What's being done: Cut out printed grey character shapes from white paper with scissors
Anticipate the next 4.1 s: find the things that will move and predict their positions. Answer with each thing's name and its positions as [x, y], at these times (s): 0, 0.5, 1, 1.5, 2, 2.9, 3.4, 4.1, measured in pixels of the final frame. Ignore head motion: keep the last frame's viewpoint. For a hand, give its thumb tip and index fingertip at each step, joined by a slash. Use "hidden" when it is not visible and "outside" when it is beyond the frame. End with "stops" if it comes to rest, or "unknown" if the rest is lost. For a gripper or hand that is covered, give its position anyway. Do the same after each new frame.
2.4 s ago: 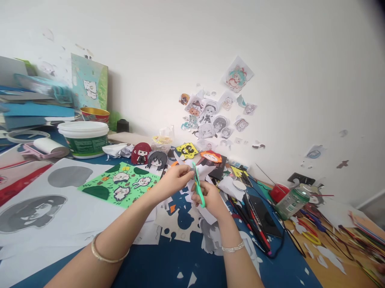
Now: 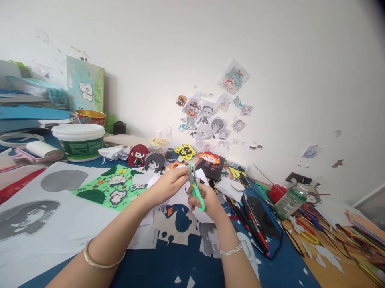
left hand: [187, 175]/[184, 182] [185, 176]/[183, 183] [185, 176]/[182, 183] [185, 178]/[179, 183] [189, 171]/[184, 179] [192, 174]/[186, 183] [194, 175]/[188, 184] [196, 176]/[188, 186]

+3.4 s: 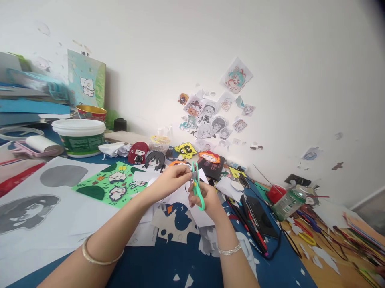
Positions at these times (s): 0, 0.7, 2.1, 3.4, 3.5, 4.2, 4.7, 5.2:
green scissors: [197, 189] [200, 187] [206, 178] [226, 196] [225, 198] [225, 212] [209, 212] [232, 204]
white sheet with grey character prints: [183, 196] [183, 196] [183, 196] [183, 196] [183, 196] [183, 196] [179, 184] [184, 183]
small grey paper cutout: [193, 172] [195, 174] [191, 174] [211, 199] [211, 200] hidden hidden hidden
left hand: [195, 173]/[188, 182] [197, 175]/[189, 184] [189, 174]/[184, 181] [209, 197]/[205, 206] [209, 198]/[205, 207] [196, 201]/[196, 206] [193, 189]/[190, 200] [195, 183]/[192, 194]
right hand: [189, 199]/[190, 192] [192, 196]/[191, 190] [195, 184]/[198, 177] [215, 199]/[217, 194] [214, 201]/[217, 194] [219, 219]/[218, 209] [212, 224]/[208, 214] [222, 204]/[226, 200]

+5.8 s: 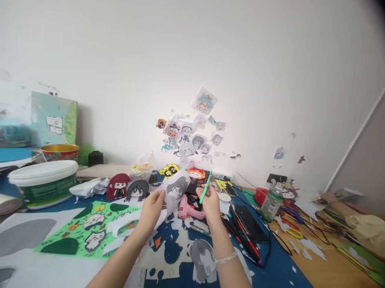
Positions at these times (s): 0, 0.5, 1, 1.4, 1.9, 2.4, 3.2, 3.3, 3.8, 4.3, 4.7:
green scissors: [205, 189] [199, 196] [198, 219] [197, 239] [196, 241] [196, 243] [203, 240] stops
white sheet with grey character prints: [173, 193] [165, 193] [166, 192] [166, 193] [158, 190] stops
left hand: [167, 190]/[167, 197] [160, 188]/[160, 193] [161, 188]/[162, 192] [162, 188]/[162, 194] [153, 186]/[153, 191] stops
right hand: [197, 189]/[201, 187] [195, 203]/[196, 196] unknown

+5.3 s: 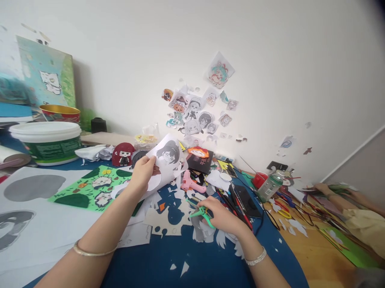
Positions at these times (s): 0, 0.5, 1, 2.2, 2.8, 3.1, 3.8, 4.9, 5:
green scissors: [202, 213] [202, 213] [210, 188] [172, 165] [176, 149] [179, 148] [182, 149] [168, 181] [168, 181]
white sheet with grey character prints: [164, 163] [164, 164] [163, 161] [139, 151] [153, 148] [162, 152] [150, 151] [161, 149] [161, 149]
left hand: [157, 158]/[158, 160] [158, 158]/[158, 161] [156, 156]/[156, 160] [123, 142]/[127, 136] [107, 135]/[126, 139] [149, 148]/[145, 149] [147, 148]/[144, 154] [156, 151]/[144, 171] [157, 151]/[142, 172]
right hand: [207, 221]/[197, 211] [210, 220]/[197, 210] [209, 194]/[206, 183] [161, 164]/[165, 152] [162, 153]/[168, 146] [169, 157]/[170, 145] [175, 150]/[177, 137] [154, 187]/[158, 183] [153, 187]/[158, 184]

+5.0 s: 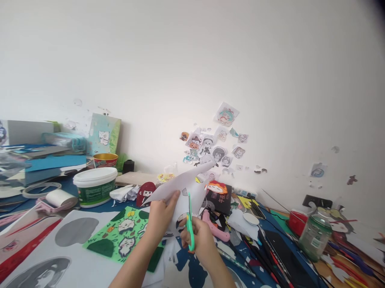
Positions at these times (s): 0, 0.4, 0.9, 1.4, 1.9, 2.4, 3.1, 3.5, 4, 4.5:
green scissors: [190, 225] [191, 224] [194, 223] [195, 223] [197, 222] [198, 221] [200, 215] [204, 216] [202, 217] [200, 221]
white sheet with grey character prints: [183, 190] [185, 191] [189, 192] [189, 192] [191, 193] [190, 198] [194, 195] [196, 199] [189, 197] [167, 199]
left hand: [180, 192]/[167, 215] [182, 193]/[171, 211] [185, 195]/[169, 214] [186, 196]/[169, 215] [187, 198]/[169, 215] [188, 200]/[169, 215] [191, 209]/[181, 230] [203, 230]/[195, 237] [191, 193]/[189, 216] [186, 198]/[182, 219]
right hand: [177, 232]/[181, 228] [179, 232]/[182, 226] [182, 229]/[184, 226] [182, 229]/[184, 226] [183, 230]/[187, 228] [186, 227]/[190, 229] [188, 220]/[191, 219] [193, 221]/[195, 218] [189, 226]/[193, 221] [195, 231]/[187, 225]

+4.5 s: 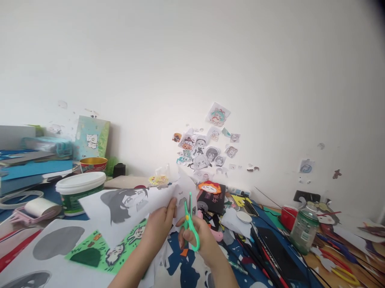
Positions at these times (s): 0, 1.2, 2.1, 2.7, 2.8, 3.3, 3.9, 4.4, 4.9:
white sheet with grey character prints: [156, 202] [176, 202] [177, 203] [175, 200] [176, 200] [175, 200] [192, 197] [193, 203] [192, 203]
left hand: [176, 200]/[172, 222] [182, 203]/[171, 230] [182, 204]/[170, 231] [180, 204]/[166, 222] [180, 205]/[166, 221] [179, 205]/[165, 217] [185, 204]/[181, 218] [183, 210]/[178, 222] [184, 210]/[177, 223]
right hand: [184, 234]/[177, 228] [185, 234]/[179, 226] [184, 236]/[179, 227] [181, 238]/[180, 233] [180, 241]/[180, 234] [178, 244]/[182, 238] [180, 237]/[182, 231] [180, 246]/[180, 236] [180, 245]/[180, 235]

